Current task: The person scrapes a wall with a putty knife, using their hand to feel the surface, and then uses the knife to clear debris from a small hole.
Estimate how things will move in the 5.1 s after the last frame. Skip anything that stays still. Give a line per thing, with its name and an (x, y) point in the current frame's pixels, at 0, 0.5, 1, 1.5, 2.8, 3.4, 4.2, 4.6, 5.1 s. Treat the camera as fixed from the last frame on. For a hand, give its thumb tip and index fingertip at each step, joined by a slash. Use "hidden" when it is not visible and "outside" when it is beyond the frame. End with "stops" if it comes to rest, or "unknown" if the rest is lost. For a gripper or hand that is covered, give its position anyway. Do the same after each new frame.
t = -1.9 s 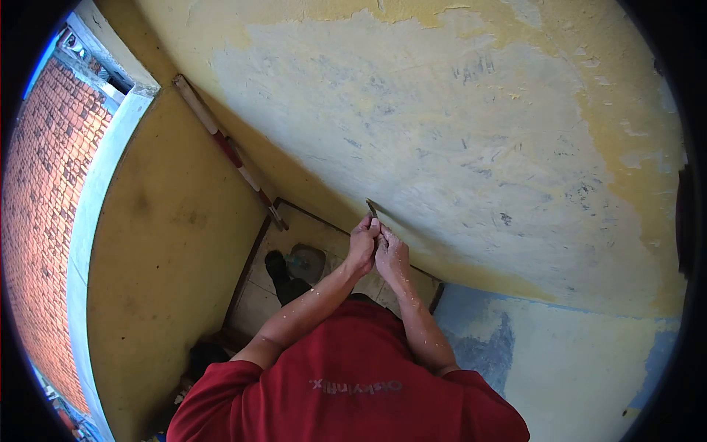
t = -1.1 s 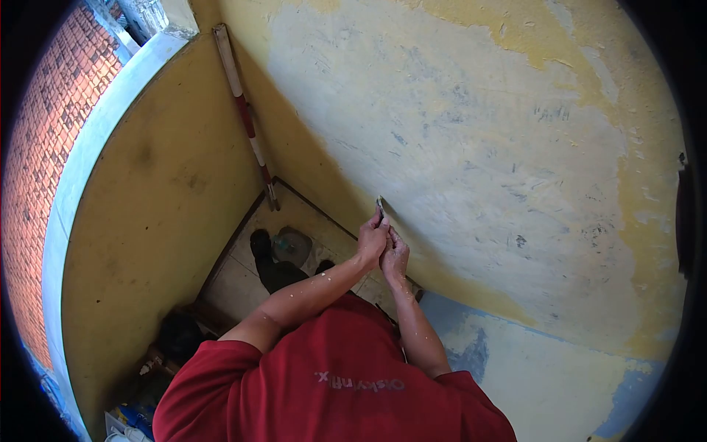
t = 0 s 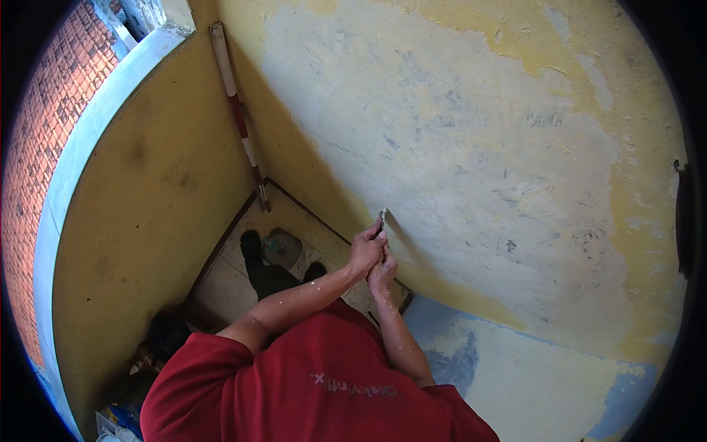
metal putty knife with dark handle: (381, 224) (378, 220) (374, 215) (361, 207) (362, 215) (363, 219) (371, 214) (371, 217) (361, 212)
left hand: (383, 235)/(382, 224) (379, 228)/(377, 216) (378, 223)/(382, 215) (368, 212)/(373, 204) (366, 217)/(369, 218) (363, 221)/(365, 221) (373, 220)/(378, 216) (375, 224)/(381, 224) (365, 216)/(371, 218)
right hand: (380, 244)/(381, 237) (381, 239)/(380, 230) (381, 234)/(381, 226) (369, 226)/(368, 217) (368, 236)/(364, 220) (366, 236)/(363, 224) (373, 236)/(372, 224) (375, 239)/(372, 230) (366, 232)/(364, 222)

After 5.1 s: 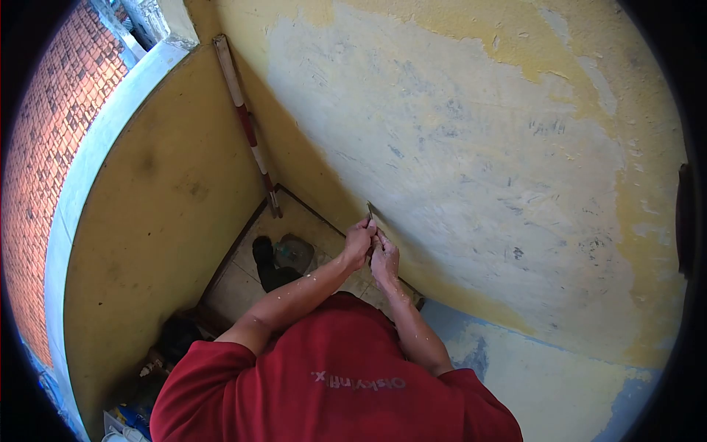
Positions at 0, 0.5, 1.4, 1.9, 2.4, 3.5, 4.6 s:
metal putty knife with dark handle: (370, 219) (375, 216) (365, 213) (359, 211) (373, 244) (372, 280) (373, 222)
left hand: (374, 223)/(380, 225) (381, 223)/(388, 222) (369, 215)/(374, 213) (361, 212)/(366, 210) (345, 254)/(343, 234) (381, 317)/(377, 278) (377, 226)/(382, 227)
right hand: (375, 239)/(373, 229) (381, 236)/(380, 226) (373, 229)/(371, 220) (364, 225)/(362, 216) (374, 258)/(377, 248) (378, 304)/(373, 287) (374, 238)/(373, 228)

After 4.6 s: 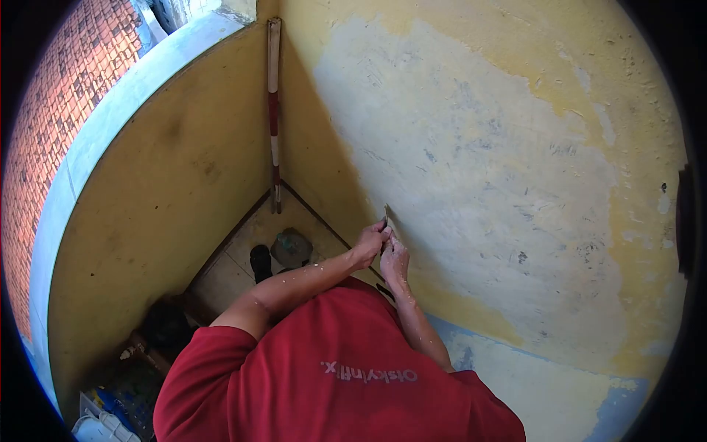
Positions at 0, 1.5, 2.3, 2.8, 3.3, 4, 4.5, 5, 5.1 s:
metal putty knife with dark handle: (387, 222) (394, 222) (373, 203) (375, 204) (407, 230) (386, 227) (392, 228) (417, 240) (404, 224)
left hand: (390, 226)/(395, 228) (394, 223)/(400, 214) (377, 211)/(381, 204) (380, 210)/(384, 199) (411, 239)/(416, 228) (390, 231)/(393, 231) (396, 234)/(398, 226) (415, 245)/(416, 238) (413, 235)/(410, 225)
right hand: (387, 237)/(386, 228) (396, 238)/(395, 231) (374, 220)/(374, 214) (377, 216)/(375, 213) (406, 247)/(407, 238) (388, 242)/(388, 236) (398, 243)/(397, 238) (419, 258)/(418, 250) (408, 245)/(407, 237)

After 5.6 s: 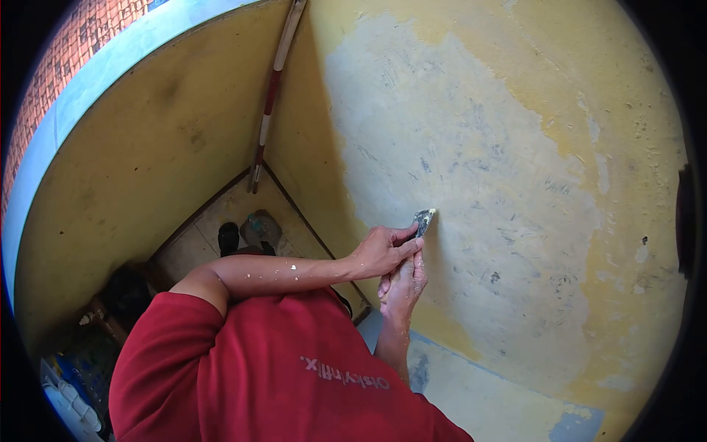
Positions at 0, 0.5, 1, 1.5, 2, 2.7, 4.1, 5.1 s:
metal putty knife with dark handle: (421, 229) (415, 218) (424, 221) (429, 226) (403, 194) (432, 264) (402, 309) (387, 241)
left hand: (418, 242)/(417, 224) (419, 234)/(409, 208) (428, 239)/(420, 210) (431, 241)/(424, 207) (412, 216)/(399, 188) (532, 234)/(553, 181) (289, 289)/(295, 267) (368, 265)/(356, 240)
right hand: (411, 253)/(406, 240) (413, 242)/(403, 236) (422, 246)/(414, 234) (425, 247)/(415, 234) (404, 224)/(399, 212) (424, 290)/(425, 272) (394, 324)/(401, 308) (386, 261)/(386, 240)

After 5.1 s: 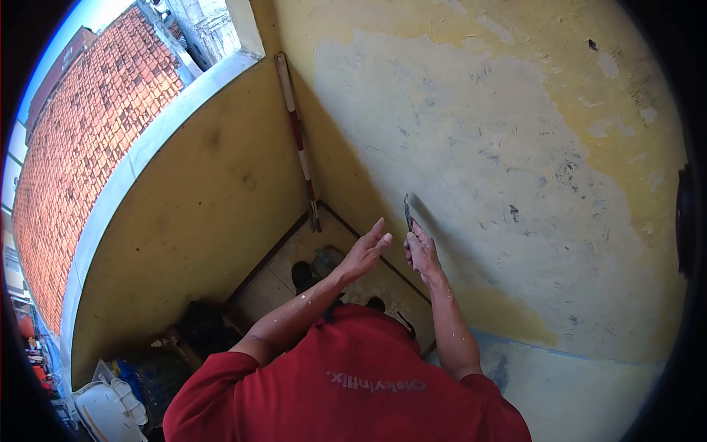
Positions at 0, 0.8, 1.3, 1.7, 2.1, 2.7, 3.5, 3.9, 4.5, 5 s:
metal putty knife with dark handle: (409, 217) (368, 176) (353, 169) (353, 169) (350, 167) (358, 167) (355, 156) (351, 203) (417, 288) (419, 248)
left hand: (390, 238)/(383, 224) (366, 179)/(375, 180) (357, 174)/(364, 175) (356, 173)/(365, 174) (354, 174)/(363, 176) (357, 173)/(361, 173) (354, 164)/(361, 166) (350, 196)/(352, 197) (394, 219)/(384, 227) (422, 253)/(428, 254)
right hand: (410, 234)/(410, 218) (374, 192)/(372, 187) (360, 182)/(361, 176) (361, 182)/(362, 178) (357, 184)/(359, 181) (357, 178)/(359, 174) (356, 173)/(356, 170) (351, 201)/(353, 202) (416, 289)/(412, 287) (424, 267)/(424, 257)

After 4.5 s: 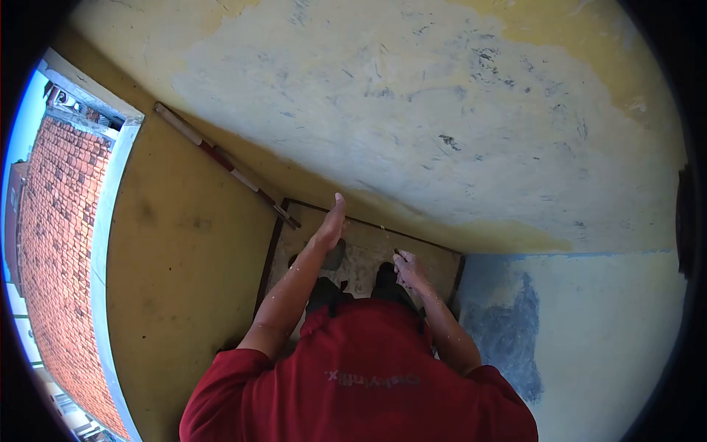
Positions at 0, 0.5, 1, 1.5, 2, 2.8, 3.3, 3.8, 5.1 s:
metal putty knife with dark handle: (397, 252) (375, 216) (363, 196) (348, 190) (321, 185) (323, 187) (333, 185) (322, 184) (289, 169)
left hand: (339, 196)/(338, 205) (378, 221)/(387, 216) (369, 202)/(378, 199) (354, 195)/(361, 192) (330, 190)/(336, 184) (330, 190)/(336, 188) (338, 186)/(345, 185) (328, 184)/(333, 183) (292, 167)/(300, 164)
right hand: (395, 255)/(392, 252) (388, 232)/(386, 220) (373, 207)/(371, 204) (358, 197)/(354, 193) (328, 192)/(327, 188) (323, 193)/(327, 192) (342, 197)/(339, 190) (330, 195)/(330, 189) (298, 181)/(297, 176)

